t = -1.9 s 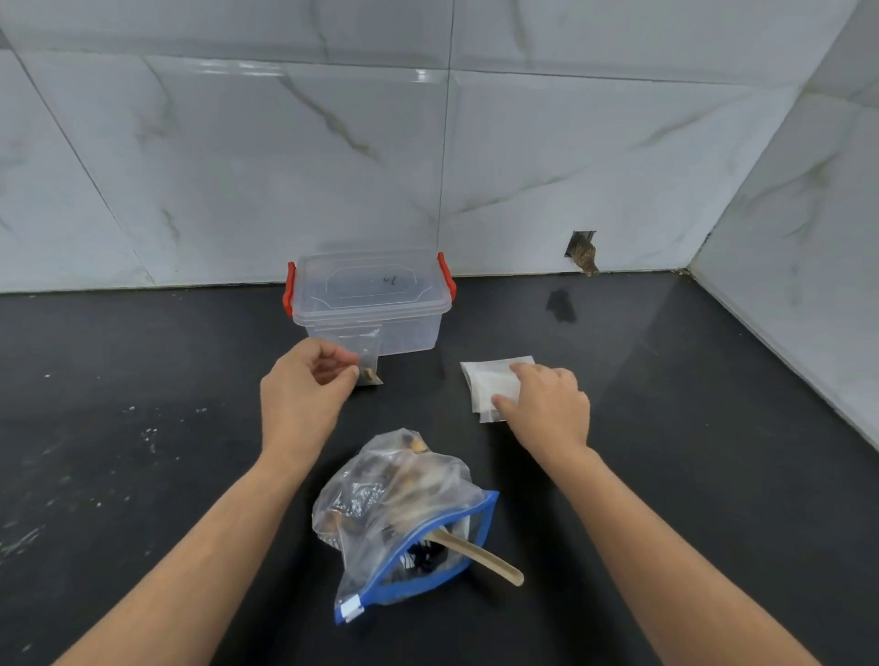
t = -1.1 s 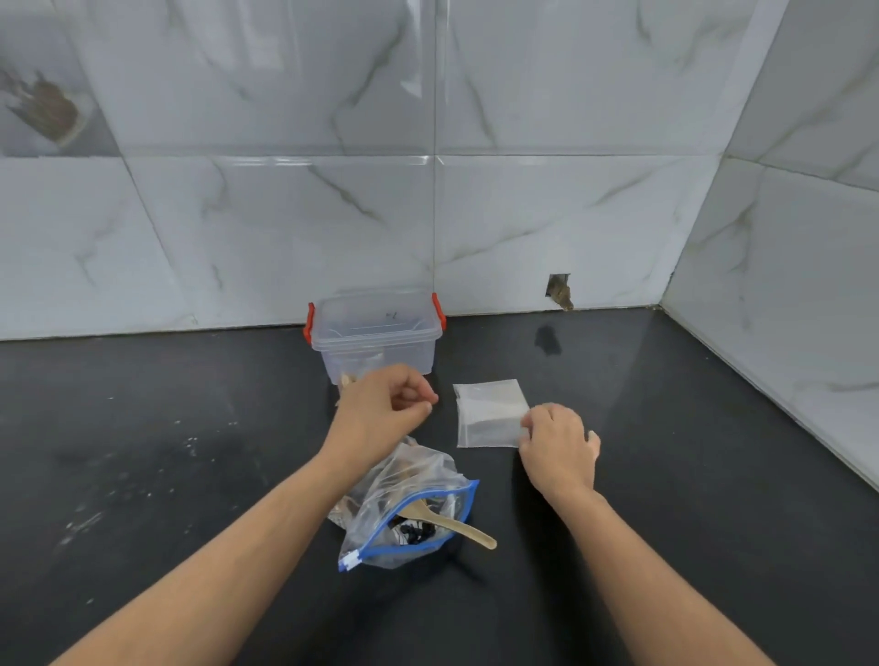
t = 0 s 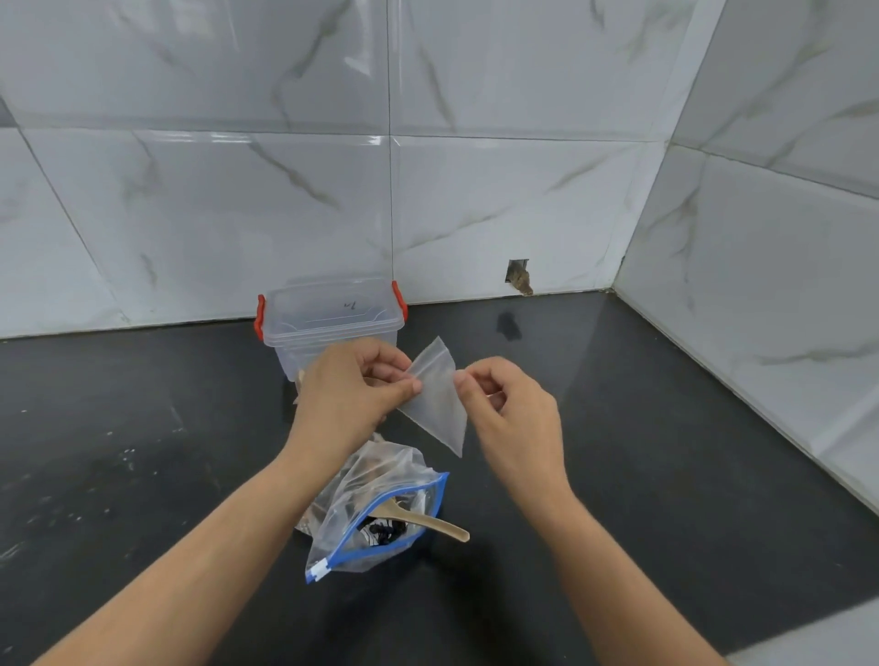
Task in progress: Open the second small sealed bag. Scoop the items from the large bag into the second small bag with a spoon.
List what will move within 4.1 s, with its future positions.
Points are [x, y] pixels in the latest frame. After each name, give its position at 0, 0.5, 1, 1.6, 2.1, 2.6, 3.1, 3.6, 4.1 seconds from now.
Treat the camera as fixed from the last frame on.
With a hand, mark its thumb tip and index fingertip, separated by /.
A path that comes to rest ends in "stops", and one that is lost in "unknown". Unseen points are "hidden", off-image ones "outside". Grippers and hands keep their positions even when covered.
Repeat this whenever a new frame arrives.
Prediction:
small clear zip bag: [434, 395] [407, 366] [408, 374] [428, 391] [418, 403] [383, 415] [329, 463] [327, 457] [332, 450]
large clear bag with blue zipper: [374, 511] [374, 511] [374, 511] [374, 511] [374, 511] [374, 511] [368, 499] [359, 494] [368, 491]
wooden spoon: [419, 519] [419, 519] [419, 519] [419, 519] [419, 519] [419, 519] [398, 507] [396, 473] [407, 479]
left hand: [420, 380]/[414, 368] [428, 391]/[437, 370] [418, 378]/[425, 382] [413, 402]/[413, 396] [427, 412]/[425, 377] [402, 425]/[388, 381] [359, 481]/[327, 448] [347, 474]/[333, 432] [359, 469]/[356, 423]
right hand: [458, 370]/[464, 379] [439, 387]/[420, 378] [429, 391]/[405, 400] [450, 388]/[451, 397] [429, 386]/[424, 377] [400, 402]/[413, 408] [416, 502]/[414, 506] [440, 522]/[427, 507] [423, 474]/[407, 480]

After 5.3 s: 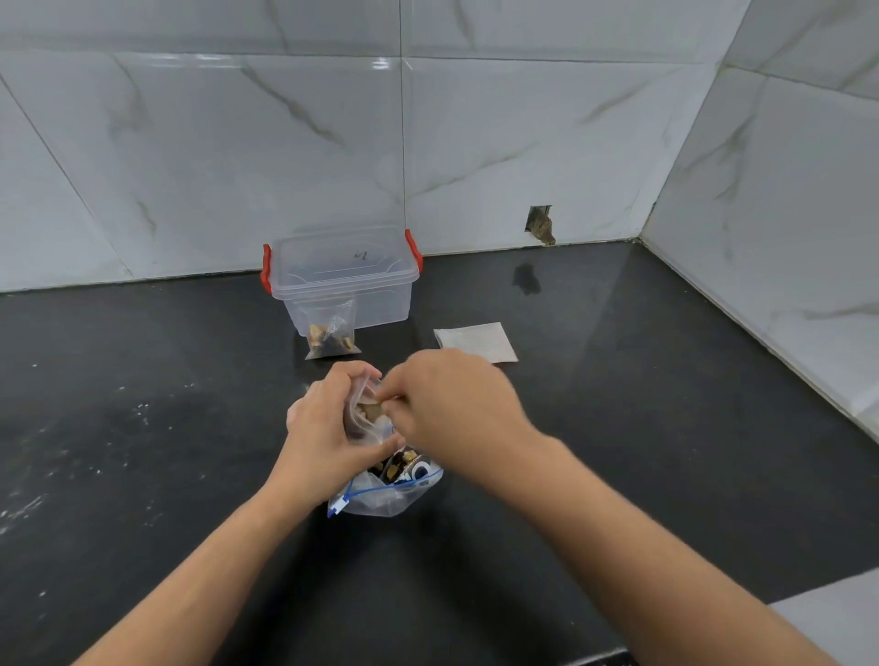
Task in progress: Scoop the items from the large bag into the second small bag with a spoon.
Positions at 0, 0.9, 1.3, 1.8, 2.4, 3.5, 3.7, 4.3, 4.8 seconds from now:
small clear zip bag: [364, 412] [346, 414] [351, 400] [348, 404] [351, 405] [351, 405] [353, 408] [351, 413] [350, 405]
large clear bag with blue zipper: [387, 478] [386, 452] [392, 441] [391, 442] [395, 452] [397, 438] [401, 441] [407, 450] [407, 450]
wooden spoon: [376, 406] [421, 444] [432, 443] [451, 434] [410, 374] [432, 430] [439, 437] [434, 390] [408, 372]
left hand: [408, 440]/[386, 373] [381, 435]/[366, 399] [382, 413]/[367, 374] [393, 423]/[370, 371] [391, 428]/[371, 366] [379, 439]/[378, 373] [389, 435]/[377, 371] [397, 434]/[365, 351] [390, 420]/[363, 339]
right hand: [388, 389]/[369, 390] [443, 429]/[430, 440] [456, 436]/[443, 447] [468, 422]/[462, 432] [422, 369]/[410, 369] [445, 423]/[434, 430] [448, 428]/[442, 439] [456, 376]/[443, 387] [419, 356]/[403, 362]

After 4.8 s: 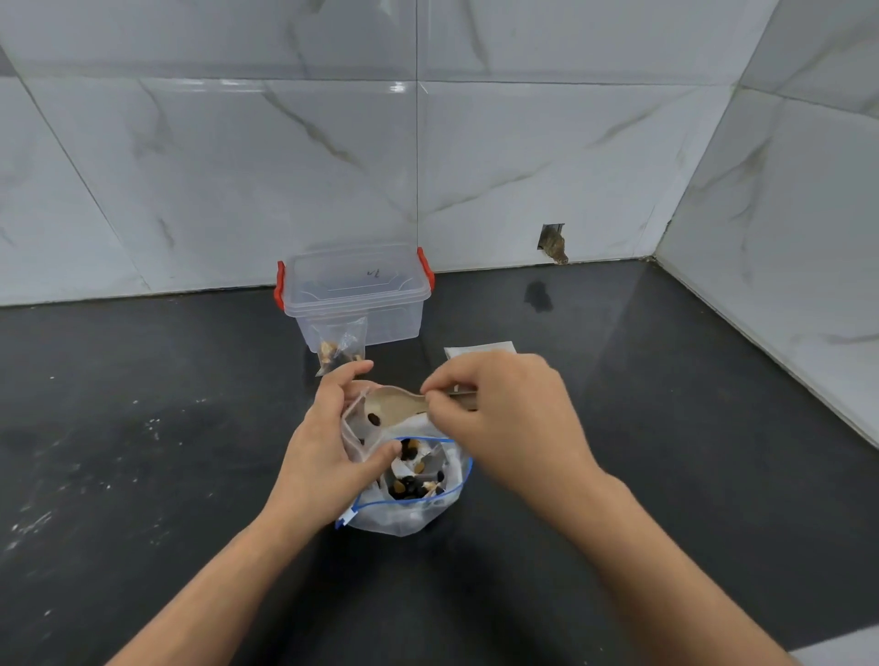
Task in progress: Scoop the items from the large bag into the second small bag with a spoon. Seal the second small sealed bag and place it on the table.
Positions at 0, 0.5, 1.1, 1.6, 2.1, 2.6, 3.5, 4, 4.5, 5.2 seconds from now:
small clear zip bag: [360, 428] [331, 407] [438, 399] [434, 422] [423, 412] [437, 408] [442, 436] [448, 395] [406, 342] [394, 342]
wooden spoon: [420, 402] [469, 472] stops
left hand: [400, 444]/[375, 362] [359, 392]/[351, 360] [446, 371]/[459, 367] [429, 375]/[442, 375] [421, 371]/[430, 370] [407, 369]/[419, 375] [430, 387]/[434, 393] [422, 359]/[428, 363] [381, 315]/[383, 320] [357, 319]/[361, 300]
right hand: [431, 383]/[415, 388] [492, 454]/[482, 463] [474, 363]/[461, 362] [473, 374]/[468, 384] [458, 374]/[452, 381] [464, 375]/[469, 386] [430, 379]/[425, 378] [461, 351]/[470, 367] [434, 324]/[426, 326] [418, 314]/[414, 311]

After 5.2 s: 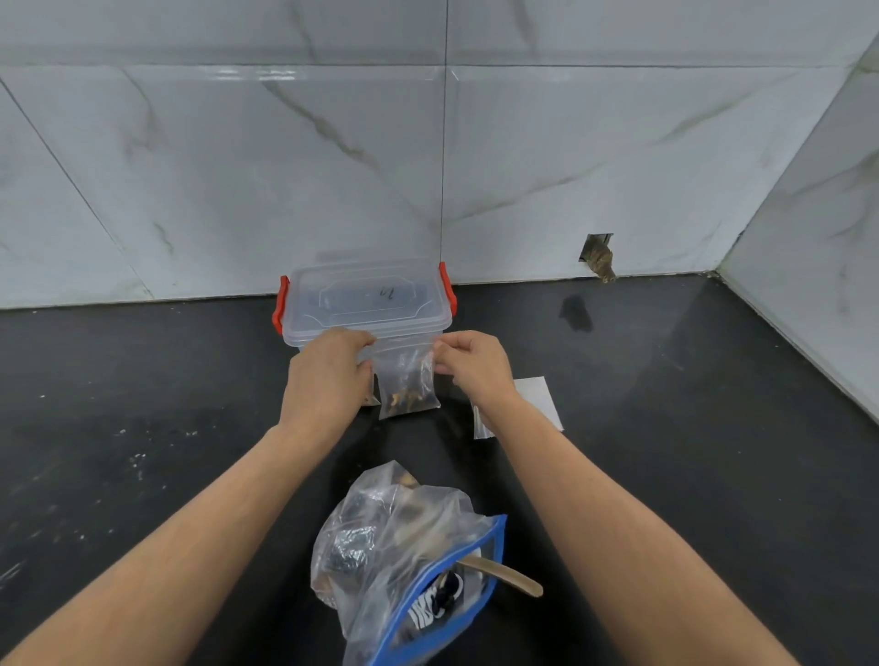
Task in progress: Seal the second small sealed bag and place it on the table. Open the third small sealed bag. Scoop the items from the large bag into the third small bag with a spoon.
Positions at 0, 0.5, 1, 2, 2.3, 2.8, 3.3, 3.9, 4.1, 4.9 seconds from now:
small clear zip bag: [529, 404] [515, 418] [495, 485] outside outside outside [354, 664] [250, 653] [267, 623] [265, 566]
large clear bag with blue zipper: [404, 563] [404, 563] [404, 563] [404, 563] [404, 563] [404, 563] [425, 554] [389, 564] [396, 559] [378, 541]
wooden spoon: [493, 570] [493, 570] [493, 570] [493, 570] [486, 571] [475, 573] [464, 574] [405, 562] [407, 551] [413, 541]
left hand: [363, 355]/[369, 329] [388, 435]/[403, 417] [391, 455]/[403, 417] [353, 517]/[372, 510] [349, 579]/[373, 554] [385, 594]/[398, 466] [422, 612]/[380, 526] [354, 570]/[356, 526] [352, 557]/[352, 493] [352, 542]/[321, 444]
right hand: [435, 346]/[431, 340] [501, 436]/[510, 415] [525, 437]/[500, 435] [441, 516]/[432, 490] [374, 513]/[384, 436] [382, 533]/[374, 556] [472, 574]/[473, 548] [435, 565]/[410, 544] [446, 551]/[411, 525] [423, 573]/[411, 556]

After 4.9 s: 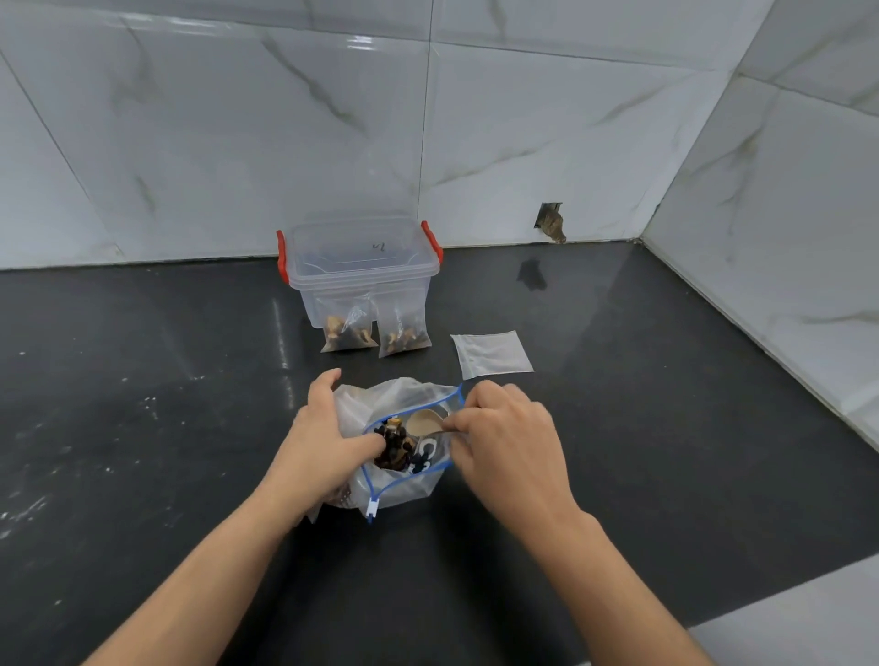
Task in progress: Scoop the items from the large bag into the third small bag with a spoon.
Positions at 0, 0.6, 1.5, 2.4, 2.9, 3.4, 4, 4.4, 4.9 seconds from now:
small clear zip bag: [352, 412] [354, 404] [357, 397] [360, 394] [385, 423] [329, 406] [318, 381] [339, 387] [342, 392]
large clear bag with blue zipper: [397, 445] [396, 447] [397, 441] [407, 455] [419, 441] [370, 433] [367, 419] [379, 421] [379, 433]
wooden spoon: [438, 424] [429, 446] [444, 454] [407, 367] [466, 432] [401, 399] [394, 411] [392, 398] [404, 401]
left hand: [383, 437]/[341, 367] [382, 441]/[362, 350] [395, 433]/[367, 351] [409, 407]/[363, 341] [433, 464]/[385, 398] [370, 417]/[361, 412] [343, 366]/[367, 363] [372, 363]/[389, 370] [373, 380]/[386, 395]
right hand: [447, 448]/[437, 437] [445, 439]/[431, 438] [461, 453]/[445, 448] [432, 373]/[407, 362] [495, 427]/[468, 420] [438, 416]/[424, 414] [436, 441]/[416, 435] [422, 419]/[413, 417] [445, 409]/[423, 404]

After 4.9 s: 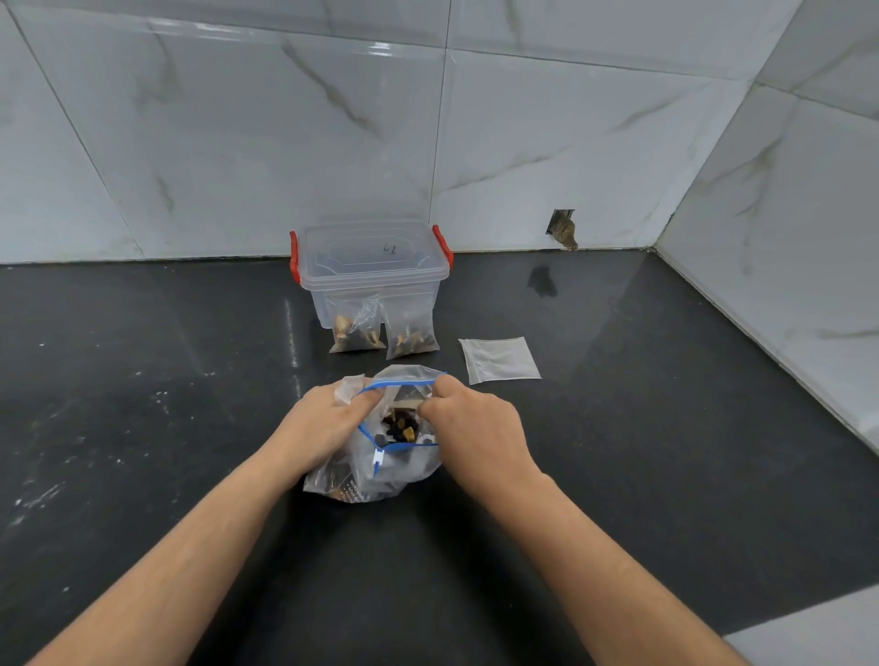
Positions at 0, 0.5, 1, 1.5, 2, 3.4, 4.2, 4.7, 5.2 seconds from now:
small clear zip bag: [349, 393] [359, 395] [371, 395] [381, 396] [395, 393] [379, 390] [396, 388] [347, 378] [392, 408]
large clear bag with blue zipper: [383, 435] [395, 439] [405, 450] [412, 455] [419, 456] stops
wooden spoon: [409, 404] [427, 407] [432, 434] [433, 446] [430, 464] [509, 417] [399, 383] [500, 366] [499, 420]
left hand: [379, 381]/[392, 397] [388, 392]/[386, 355] [398, 402]/[396, 355] [407, 401]/[407, 361] [417, 398]/[420, 357] [411, 408]/[389, 357] [431, 390]/[409, 356] [387, 354]/[389, 329] [436, 426]/[416, 389]
right hand: [451, 413]/[429, 407] [459, 429]/[439, 418] [463, 443]/[437, 423] [460, 451]/[428, 429] [457, 463]/[430, 450] [546, 417]/[512, 416] [437, 403]/[413, 381] [531, 370]/[520, 364] [518, 419]/[506, 420]

